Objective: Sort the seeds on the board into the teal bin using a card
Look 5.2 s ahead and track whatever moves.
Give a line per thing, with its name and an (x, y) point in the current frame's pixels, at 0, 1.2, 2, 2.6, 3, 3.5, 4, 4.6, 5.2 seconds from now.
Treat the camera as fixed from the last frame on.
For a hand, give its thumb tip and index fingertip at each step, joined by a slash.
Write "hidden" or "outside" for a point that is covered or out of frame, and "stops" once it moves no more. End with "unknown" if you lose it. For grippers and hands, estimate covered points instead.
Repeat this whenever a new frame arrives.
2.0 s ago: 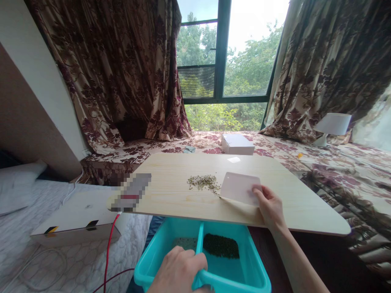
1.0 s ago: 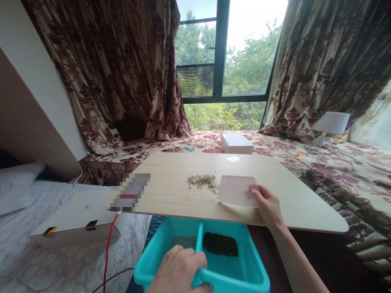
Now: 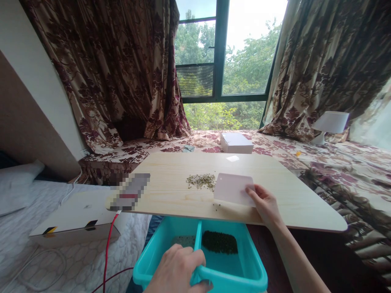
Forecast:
teal two-compartment bin: (199, 252) (208, 256) (204, 255) (196, 253) (196, 253) (205, 257) (204, 257) (202, 256) (200, 252)
left hand: (203, 286)/(201, 272) (208, 280)/(205, 279) outside/(205, 281) (199, 286)/(197, 274) (199, 287)/(197, 275) outside/(205, 279) outside/(204, 280) outside/(201, 280) (203, 290)/(199, 274)
right hand: (246, 187)/(244, 187) (249, 185)/(247, 183) (248, 187)/(246, 185) (244, 188)/(242, 188) (253, 185)/(250, 184) (251, 185)/(250, 179) (245, 186)/(244, 182) (251, 186)/(248, 182) (250, 186)/(247, 184)

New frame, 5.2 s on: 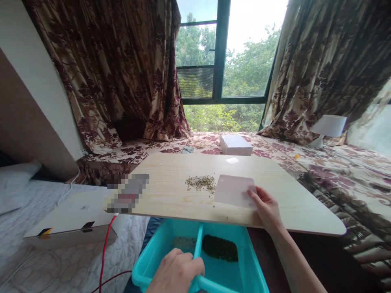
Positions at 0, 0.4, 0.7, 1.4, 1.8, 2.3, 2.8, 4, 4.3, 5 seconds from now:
translucent white plastic card: (235, 191) (231, 198) (232, 202) (244, 206) (230, 190) (228, 189) (220, 192) (241, 196) (236, 198) (236, 200)
teal two-compartment bin: (199, 256) (196, 253) (195, 252) (193, 252) (194, 254) (194, 255) (194, 255) (216, 258) stops
left hand: outside/(196, 279) (199, 278)/(195, 275) (197, 275)/(193, 273) (193, 276)/(192, 274) (191, 278)/(191, 276) (195, 292)/(194, 276) outside/(193, 275) (214, 287)/(211, 283) (217, 285)/(214, 282) (217, 276)/(214, 276)
right hand: (249, 190)/(246, 187) (242, 194)/(240, 193) (243, 196)/(240, 194) (254, 198)/(252, 196) (241, 187)/(239, 184) (239, 187)/(238, 185) (232, 189)/(230, 188) (251, 195)/(252, 192) (246, 199)/(246, 197) (246, 202)/(246, 199)

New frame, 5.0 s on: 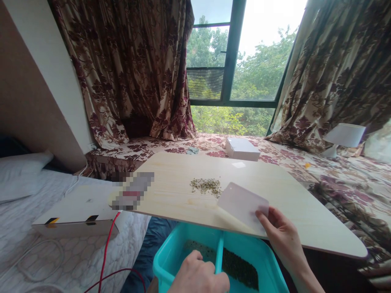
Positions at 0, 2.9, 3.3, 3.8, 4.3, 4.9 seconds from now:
translucent white plastic card: (244, 207) (249, 195) stops
teal two-compartment bin: (219, 264) hidden (203, 269) stops
right hand: (256, 210)/(254, 207) (261, 197)/(260, 193) stops

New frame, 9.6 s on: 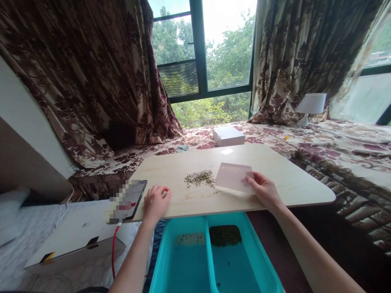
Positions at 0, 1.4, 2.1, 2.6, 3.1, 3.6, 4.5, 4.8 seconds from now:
translucent white plastic card: (235, 178) (231, 179) (229, 193) (232, 180) (228, 179) (227, 181) (224, 181) (224, 180)
right hand: (245, 176)/(243, 174) (242, 177)/(240, 175) (240, 185)/(238, 185) (243, 177)/(241, 175) (239, 177)/(237, 175) (239, 179)/(238, 177) (235, 178)/(233, 177) (235, 177)/(233, 176)

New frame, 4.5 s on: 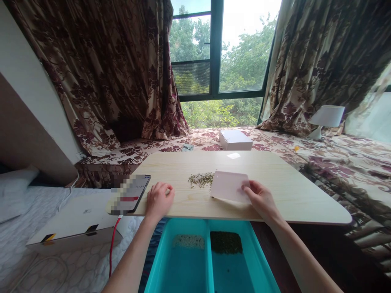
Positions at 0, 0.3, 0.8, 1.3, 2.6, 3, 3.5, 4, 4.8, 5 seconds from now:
translucent white plastic card: (230, 186) (231, 185) (231, 184) (230, 184) (193, 192) (193, 197) (211, 196) (231, 196) (241, 181) (234, 184)
right hand: (243, 185)/(240, 183) (243, 184)/(240, 182) (243, 183)/(240, 182) (242, 183)/(239, 181) (208, 184)/(204, 182) (208, 186)/(204, 186) (228, 187)/(223, 187) (246, 190)/(242, 190) (255, 182)/(252, 180) (249, 183)/(246, 180)

